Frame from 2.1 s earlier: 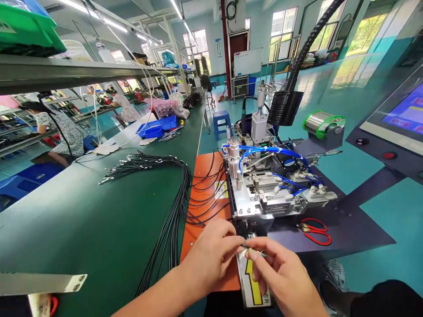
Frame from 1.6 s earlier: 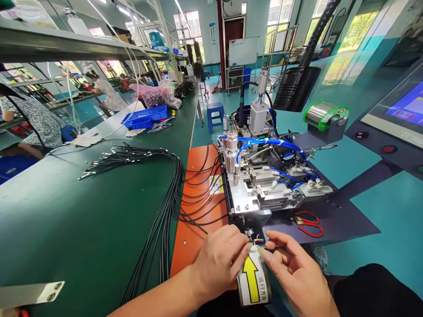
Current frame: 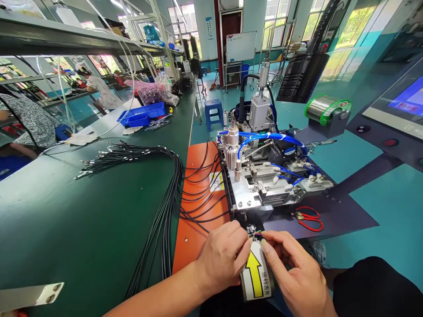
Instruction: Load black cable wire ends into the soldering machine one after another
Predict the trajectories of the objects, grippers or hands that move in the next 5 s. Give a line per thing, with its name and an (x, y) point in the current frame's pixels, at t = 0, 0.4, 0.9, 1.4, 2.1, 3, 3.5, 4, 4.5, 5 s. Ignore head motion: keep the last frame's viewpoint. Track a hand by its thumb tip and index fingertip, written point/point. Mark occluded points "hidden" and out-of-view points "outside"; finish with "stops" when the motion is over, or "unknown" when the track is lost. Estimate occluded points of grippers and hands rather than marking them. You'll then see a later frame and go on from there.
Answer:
right hand: (266, 247)/(262, 238) (266, 246)/(261, 238) (266, 244)/(260, 235) (268, 247)/(261, 235) (260, 241)/(257, 244) (262, 232)/(256, 237) (265, 237)/(263, 246) (262, 240)/(257, 244) (273, 223)/(266, 226) (262, 228)/(261, 240)

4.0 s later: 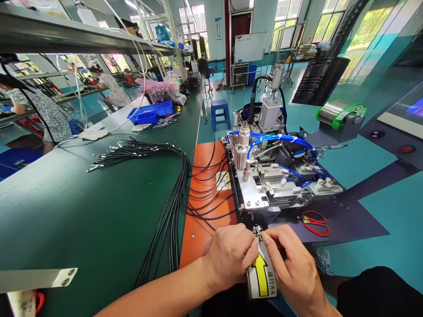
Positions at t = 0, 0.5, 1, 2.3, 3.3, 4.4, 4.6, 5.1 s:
left hand: (257, 241)/(251, 251) (258, 239)/(253, 247) (258, 239)/(254, 246) (258, 238)/(251, 247) (258, 238)/(253, 246) (256, 236)/(253, 244) (257, 237)/(254, 244) (253, 233)/(254, 240)
right hand: (269, 240)/(265, 243) (281, 223)/(274, 226) (271, 228)/(268, 240) (268, 231)/(263, 237) (269, 226)/(271, 244) (265, 231)/(258, 232) (265, 231)/(259, 234) (266, 232)/(262, 240)

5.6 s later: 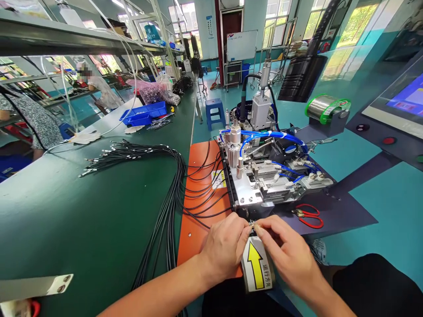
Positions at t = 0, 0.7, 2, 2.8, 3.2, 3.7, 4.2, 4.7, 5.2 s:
left hand: (247, 229)/(247, 236) (249, 230)/(248, 237) (244, 229)/(252, 227) stops
right hand: (259, 229)/(254, 231) (258, 222)/(258, 231) (258, 217)/(257, 225) stops

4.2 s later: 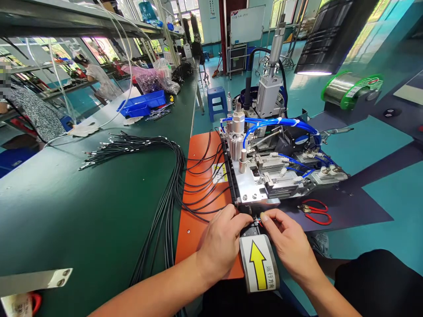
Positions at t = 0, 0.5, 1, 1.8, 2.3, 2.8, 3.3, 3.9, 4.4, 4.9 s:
black cable with stripped wire ends: (256, 220) (256, 220) (256, 220) (256, 221) (257, 221) (256, 220) (256, 220) (256, 220) (257, 219) (246, 221)
left hand: (244, 224)/(253, 223) (245, 224)/(253, 224) (245, 225)/(252, 224) (246, 227)/(252, 224) (248, 229)/(252, 226) (248, 227)/(252, 226) (249, 228)/(253, 226) (248, 227)/(252, 225) (248, 227)/(253, 225) (240, 226)/(243, 228)
right hand: (262, 215)/(260, 223) (261, 215)/(259, 221) (262, 216)/(260, 222) (263, 215)/(260, 223) (264, 220)/(258, 225) (263, 221)/(263, 231) (264, 219)/(257, 214) (264, 216)/(261, 223) (263, 213)/(259, 221) (261, 213)/(261, 225)

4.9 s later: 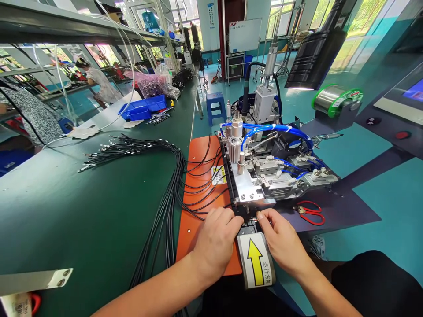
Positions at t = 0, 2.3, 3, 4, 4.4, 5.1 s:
black cable with stripped wire ends: (244, 221) (210, 210) stops
small bunch of black cables: hidden (169, 247) (198, 241) (193, 235) stops
left hand: (238, 225)/(241, 227) (175, 202)/(159, 214) (207, 214)/(202, 207) (255, 231)/(260, 232) (249, 228)/(250, 233) (250, 228)/(249, 233)
right hand: (258, 212)/(258, 225) (177, 305)/(181, 282) (213, 277)/(207, 280) (267, 230)/(268, 215) (268, 235)/(267, 227) (263, 227)/(258, 227)

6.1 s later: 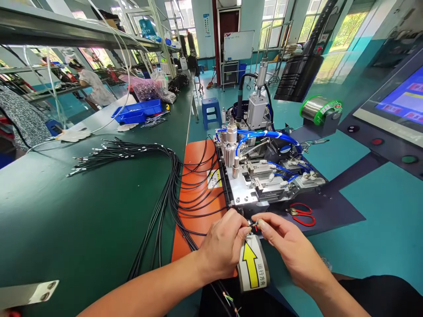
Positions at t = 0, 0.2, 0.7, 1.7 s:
left hand: (246, 229)/(248, 234) (247, 228)/(249, 234) (248, 233)/(245, 244) (245, 232)/(247, 237)
right hand: (261, 221)/(253, 217) (261, 224)/(257, 232) (257, 231)/(255, 234) (259, 221)/(251, 220)

